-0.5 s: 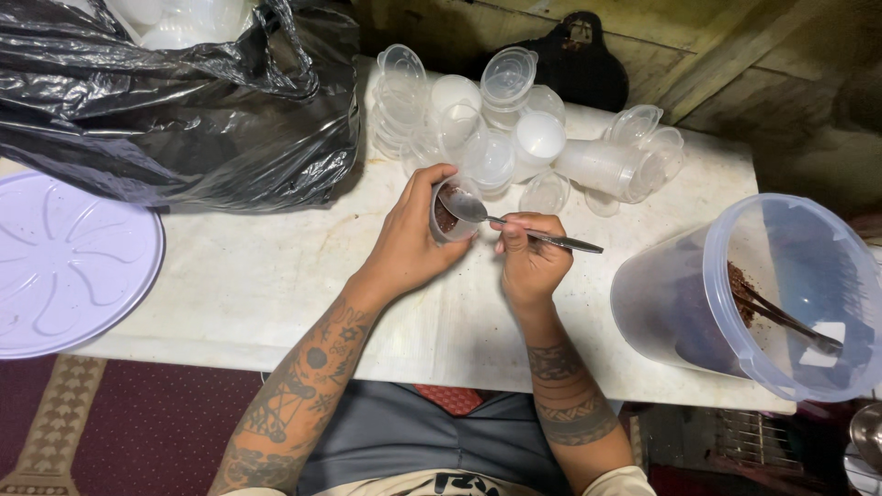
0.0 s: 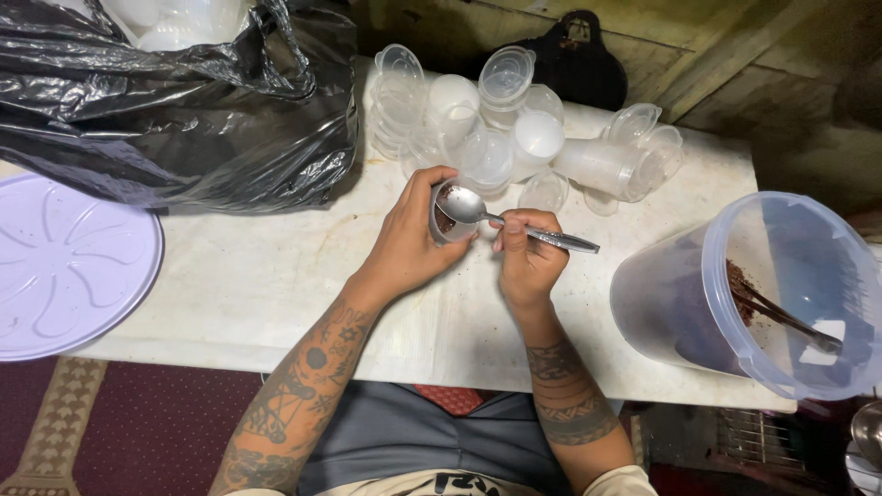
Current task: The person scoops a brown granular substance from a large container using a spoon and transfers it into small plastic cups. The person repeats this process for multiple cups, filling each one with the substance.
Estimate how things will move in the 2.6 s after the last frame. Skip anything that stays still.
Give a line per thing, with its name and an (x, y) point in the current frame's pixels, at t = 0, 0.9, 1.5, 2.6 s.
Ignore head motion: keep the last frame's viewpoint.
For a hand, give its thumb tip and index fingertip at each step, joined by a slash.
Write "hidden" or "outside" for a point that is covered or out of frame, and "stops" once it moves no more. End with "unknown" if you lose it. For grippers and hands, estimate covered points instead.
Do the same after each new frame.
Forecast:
right hand: (514, 217)/(511, 220) (520, 210)/(500, 216) (524, 211)/(506, 218) (524, 200)/(508, 207)

